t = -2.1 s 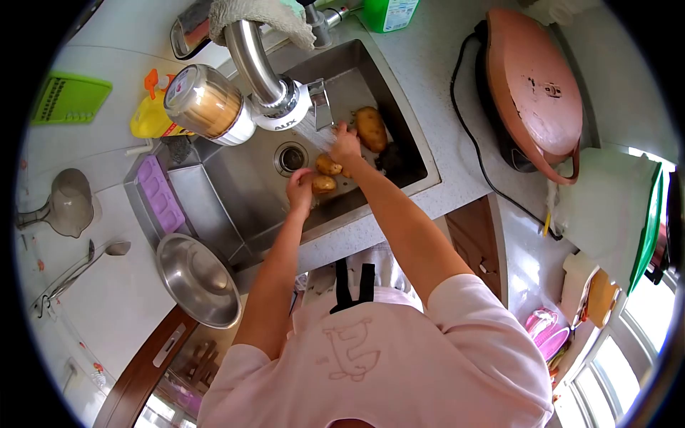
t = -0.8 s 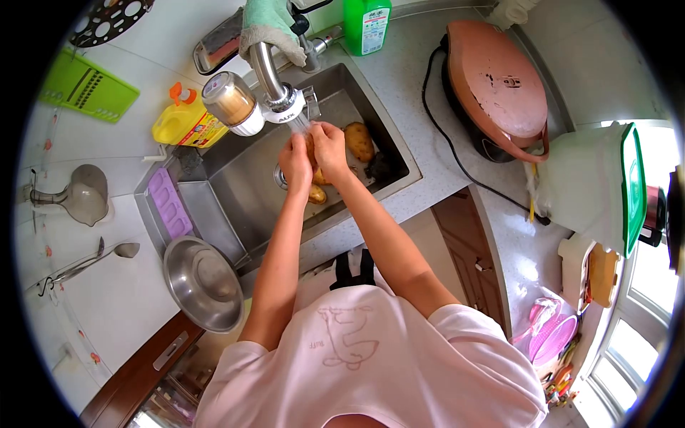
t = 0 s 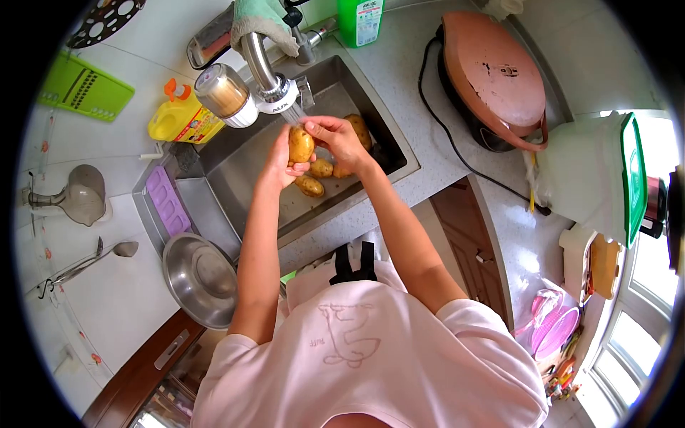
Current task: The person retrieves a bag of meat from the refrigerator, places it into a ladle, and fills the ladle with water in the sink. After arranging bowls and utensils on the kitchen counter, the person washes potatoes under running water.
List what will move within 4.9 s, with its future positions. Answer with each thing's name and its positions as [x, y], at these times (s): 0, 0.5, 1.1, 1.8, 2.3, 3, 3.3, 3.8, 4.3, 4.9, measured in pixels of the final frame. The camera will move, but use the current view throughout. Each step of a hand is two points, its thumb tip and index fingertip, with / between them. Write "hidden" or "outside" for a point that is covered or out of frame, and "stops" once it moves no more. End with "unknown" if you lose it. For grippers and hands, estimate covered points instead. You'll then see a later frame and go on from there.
medium oval yellow potato: [301, 144] [304, 149] [301, 144] [309, 128] [307, 131] [308, 128] [299, 133] [314, 144] [329, 186] [340, 183]
small yellow potato: [341, 169] [341, 169] [341, 169] [341, 169] [341, 169] [341, 169] [341, 169] [341, 169] [340, 169] [308, 126]
left hand: [290, 121]/[312, 140] [298, 127]/[317, 150] [290, 121]/[310, 137] [315, 129]/[309, 117] [290, 121]/[312, 120] [302, 111]/[304, 117] [287, 115]/[303, 124] [306, 132]/[312, 136] [327, 187]/[325, 175] [295, 111]/[309, 109]
right hand: [308, 124]/[301, 123] [304, 123]/[304, 127] [307, 128]/[304, 126] [323, 104]/[308, 114] [320, 106]/[315, 120] [321, 108]/[305, 116] [305, 111]/[296, 117] [320, 109]/[313, 124] [340, 176]/[339, 161] [322, 106]/[306, 122]

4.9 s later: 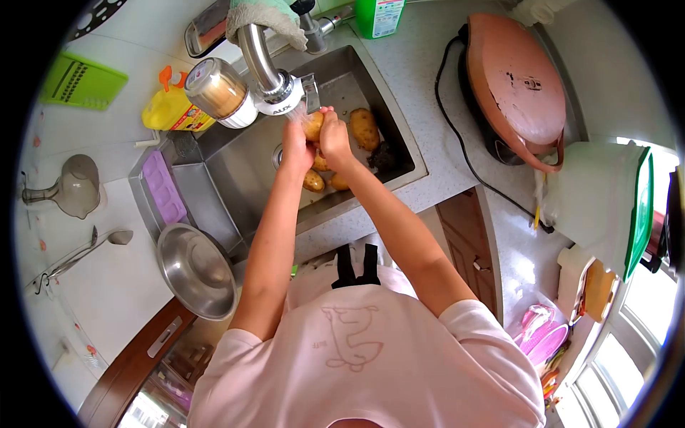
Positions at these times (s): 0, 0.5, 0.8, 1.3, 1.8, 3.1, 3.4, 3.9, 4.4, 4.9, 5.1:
small yellow potato: [312, 125] [312, 129] [308, 128] [302, 135] [306, 131] [327, 152] [345, 161] hidden hidden hidden hidden
large long potato: [364, 129] [364, 129] [364, 129] [364, 129] [364, 129] [364, 129] [361, 123] [325, 138] [319, 126] [312, 139] [303, 153]
left hand: [300, 106]/[315, 104] [302, 113]/[309, 118] [291, 116]/[305, 130] [294, 118]/[310, 128] [294, 107]/[312, 124] [319, 137]/[330, 146] [337, 162]/[337, 159] [298, 120]/[300, 116] [288, 113]/[299, 112] [299, 129]/[310, 134] [305, 140]/[313, 142]
right hand: [330, 103]/[311, 117] [309, 108]/[319, 130] [301, 120]/[320, 127] [313, 112]/[319, 123] [314, 111]/[320, 115] [342, 153]/[340, 123] [355, 142]/[361, 114] [310, 135]/[312, 129] [332, 103]/[333, 116] [303, 121]/[327, 109] [311, 113]/[311, 112]

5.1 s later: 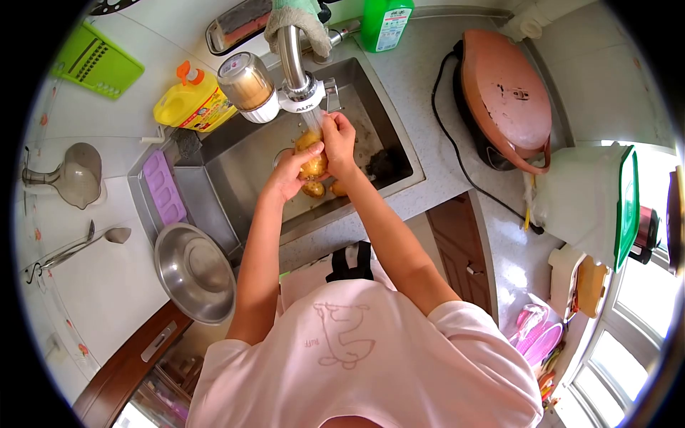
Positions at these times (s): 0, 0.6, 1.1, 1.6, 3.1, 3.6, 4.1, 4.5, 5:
large long potato: [312, 154] [316, 147] [320, 148] [320, 145] [335, 141] [333, 142] [338, 144] [338, 150] [331, 151]
left hand: [315, 141]/[321, 145] [298, 134]/[314, 138] [310, 141]/[329, 157] [306, 141]/[324, 145] [330, 111]/[313, 105] [316, 114]/[327, 116] [322, 121]/[339, 121] [319, 124]/[337, 125] [336, 143]/[331, 120]
right hand: [321, 117]/[320, 117] [313, 126]/[319, 122] [319, 120]/[313, 122] [338, 108]/[321, 117] [326, 145]/[341, 128] [325, 139]/[335, 135] [331, 141]/[343, 135] [335, 142]/[341, 143] [345, 129]/[323, 146]

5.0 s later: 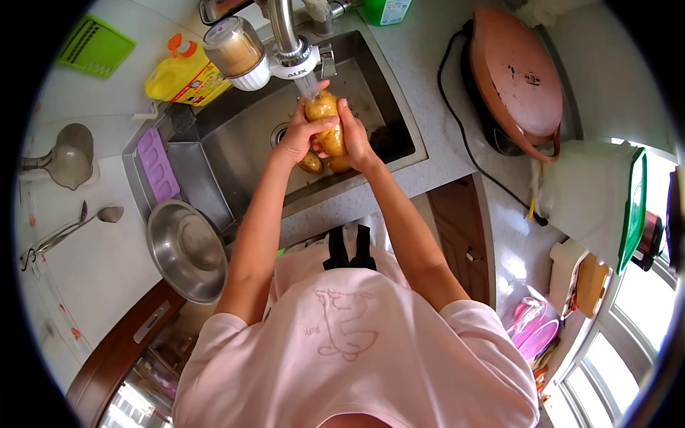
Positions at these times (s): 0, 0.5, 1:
left hand: [333, 114]/[329, 91] [335, 123]/[319, 100] [339, 121]/[318, 102]
right hand: [343, 100]/[319, 119] [310, 102]/[317, 97] [327, 94]/[327, 93]

